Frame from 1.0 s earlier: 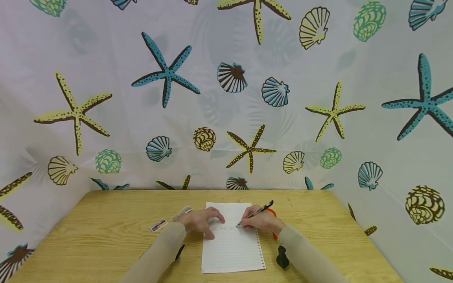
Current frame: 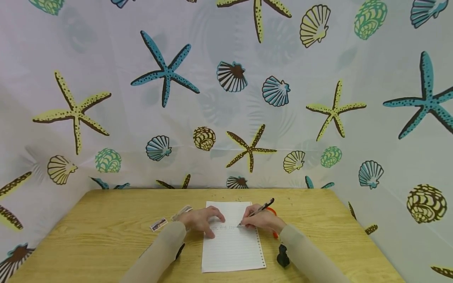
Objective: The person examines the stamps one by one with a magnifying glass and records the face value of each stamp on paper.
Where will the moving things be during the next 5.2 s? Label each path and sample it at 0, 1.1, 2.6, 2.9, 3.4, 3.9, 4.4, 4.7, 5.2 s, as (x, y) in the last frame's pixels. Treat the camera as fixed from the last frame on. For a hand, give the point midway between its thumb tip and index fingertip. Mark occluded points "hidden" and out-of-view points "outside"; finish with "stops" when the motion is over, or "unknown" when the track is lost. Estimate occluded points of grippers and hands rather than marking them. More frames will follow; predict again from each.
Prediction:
black ballpoint pen: (256, 212) (256, 213) (257, 210) (259, 208) (262, 217) (270, 225) (281, 226) (287, 228) (292, 228)
right hand: (230, 214) (230, 215) (228, 210) (229, 208) (236, 201) (245, 202) (255, 205) (261, 207) (267, 209)

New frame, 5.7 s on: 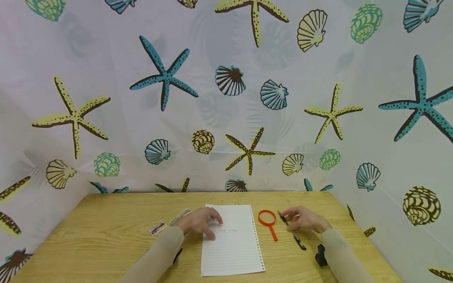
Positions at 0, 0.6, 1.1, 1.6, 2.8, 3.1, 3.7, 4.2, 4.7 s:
orange-red magnifying glass: (269, 223) (269, 223) (269, 223) (269, 223) (268, 223) (268, 222) (268, 221) (266, 218) (264, 215)
left hand: (208, 221) (205, 214) (193, 208) (175, 204) (151, 217) (149, 220) stops
right hand: (267, 213) (266, 212) (258, 216) (255, 219) (253, 223) (253, 223) (254, 221) (252, 219) (248, 218)

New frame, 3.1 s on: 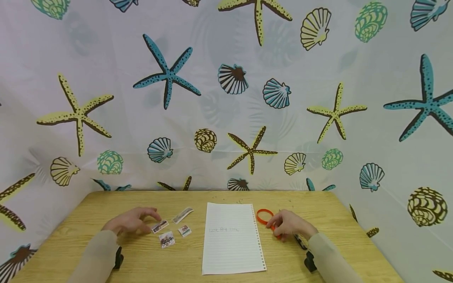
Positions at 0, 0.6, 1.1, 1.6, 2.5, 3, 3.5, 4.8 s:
orange-red magnifying glass: (270, 222) (270, 220) (268, 217) (266, 214) (243, 212) (229, 214) (219, 218) (188, 224)
right hand: (255, 222) (255, 220) (253, 218) (250, 217) (232, 214) (220, 217) (211, 220) (188, 225)

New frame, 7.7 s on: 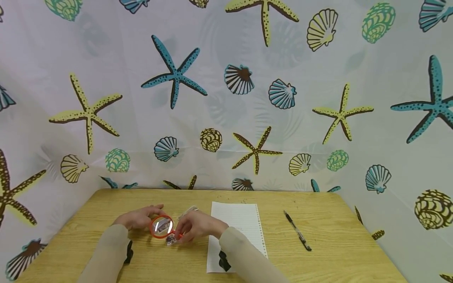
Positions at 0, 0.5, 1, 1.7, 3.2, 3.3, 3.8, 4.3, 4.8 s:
orange-red magnifying glass: (168, 230) (183, 224) (202, 219) (242, 213) (274, 220) stops
left hand: (155, 215) (159, 213) (164, 204) (196, 201) (217, 222) stops
right hand: (172, 229) (183, 224) (198, 221) (230, 216) (257, 220) (257, 221) (256, 220) (266, 212) (270, 214)

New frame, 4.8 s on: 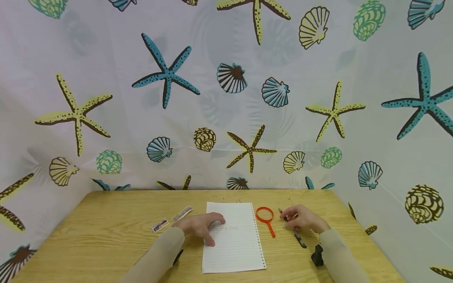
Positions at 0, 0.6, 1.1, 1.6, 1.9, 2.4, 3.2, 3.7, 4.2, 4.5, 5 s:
black ballpoint pen: (292, 228) (292, 228) (292, 227) (289, 223) (284, 220) (272, 218) (273, 210) (268, 209) (262, 212) stops
right hand: (266, 213) (267, 215) (267, 213) (265, 208) (261, 204) (253, 204) (246, 201) (237, 207) (235, 214) stops

